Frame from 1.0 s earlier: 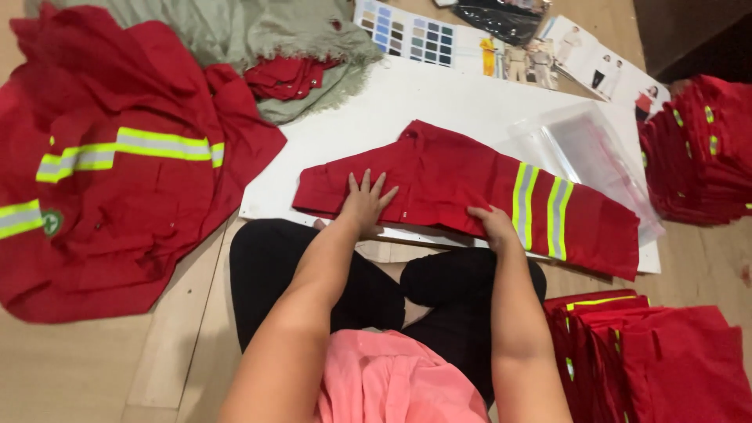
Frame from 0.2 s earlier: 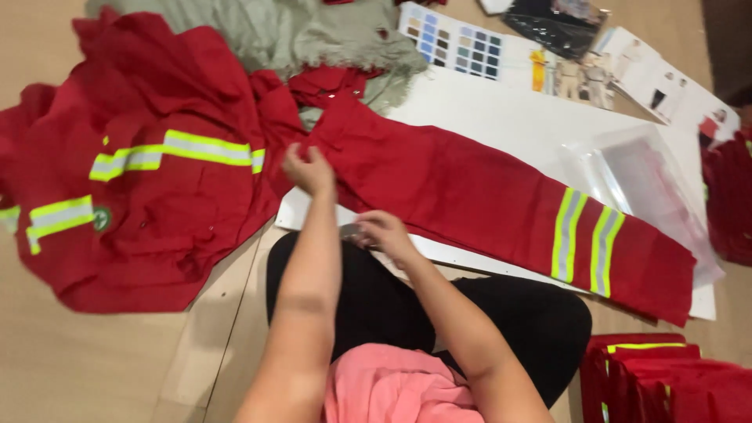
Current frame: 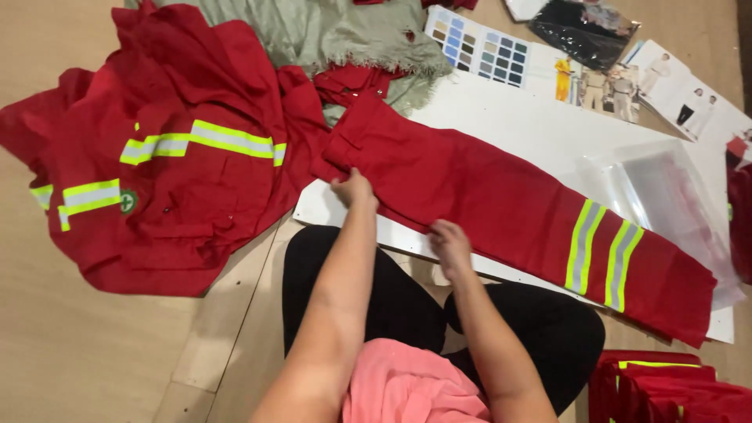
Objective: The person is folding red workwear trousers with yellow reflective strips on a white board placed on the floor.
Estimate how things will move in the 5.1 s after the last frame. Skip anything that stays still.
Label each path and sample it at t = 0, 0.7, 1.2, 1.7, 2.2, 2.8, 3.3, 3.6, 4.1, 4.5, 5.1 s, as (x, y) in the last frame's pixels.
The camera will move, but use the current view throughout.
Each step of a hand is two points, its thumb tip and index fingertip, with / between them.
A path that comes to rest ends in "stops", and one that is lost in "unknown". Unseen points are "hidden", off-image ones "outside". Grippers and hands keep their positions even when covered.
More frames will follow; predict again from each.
red trousers with yellow reflective strips: (499, 209) (503, 213) (486, 214) (490, 217) (486, 217) (470, 199) (414, 182) (413, 186) (422, 181) (380, 164) (383, 154)
left hand: (356, 162)/(339, 171) (348, 178)/(331, 183) (329, 170)/(313, 179) (334, 180)/(309, 186) (329, 183)/(306, 185) (417, 176)/(414, 172) (383, 183)/(374, 180) (388, 187)/(377, 158) (433, 252)/(434, 202) (404, 206)/(399, 203) (392, 194)/(393, 206)
right hand: (435, 224)/(439, 220) (629, 305)/(629, 308) (635, 305)/(646, 329) (707, 278)/(712, 284) (645, 309)/(666, 336) (582, 214)/(584, 218) (484, 222)/(495, 220) (510, 236)/(531, 241) (536, 229)/(543, 230) (428, 161)/(446, 135) (424, 188)/(431, 190)

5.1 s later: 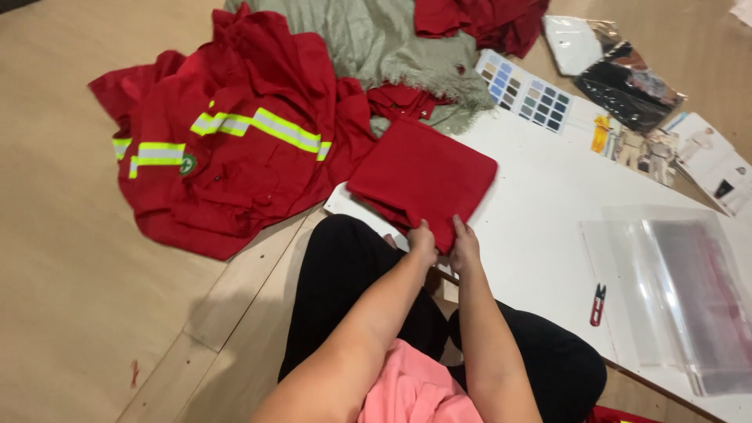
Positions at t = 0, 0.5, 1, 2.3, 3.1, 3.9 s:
red trousers with yellow reflective strips: (423, 176) (457, 201) (454, 204) (163, 301) (181, 313) (181, 313)
left hand: (424, 215)/(423, 227) (421, 197)/(395, 215) (408, 189)/(419, 192) (252, 235)/(239, 226) (327, 185)/(313, 166) (399, 132)/(385, 106)
right hand: (456, 215)/(462, 220) (492, 239)/(498, 235) (485, 236)/(481, 253) (258, 229)/(258, 200) (407, 215)/(410, 206) (423, 236)/(443, 224)

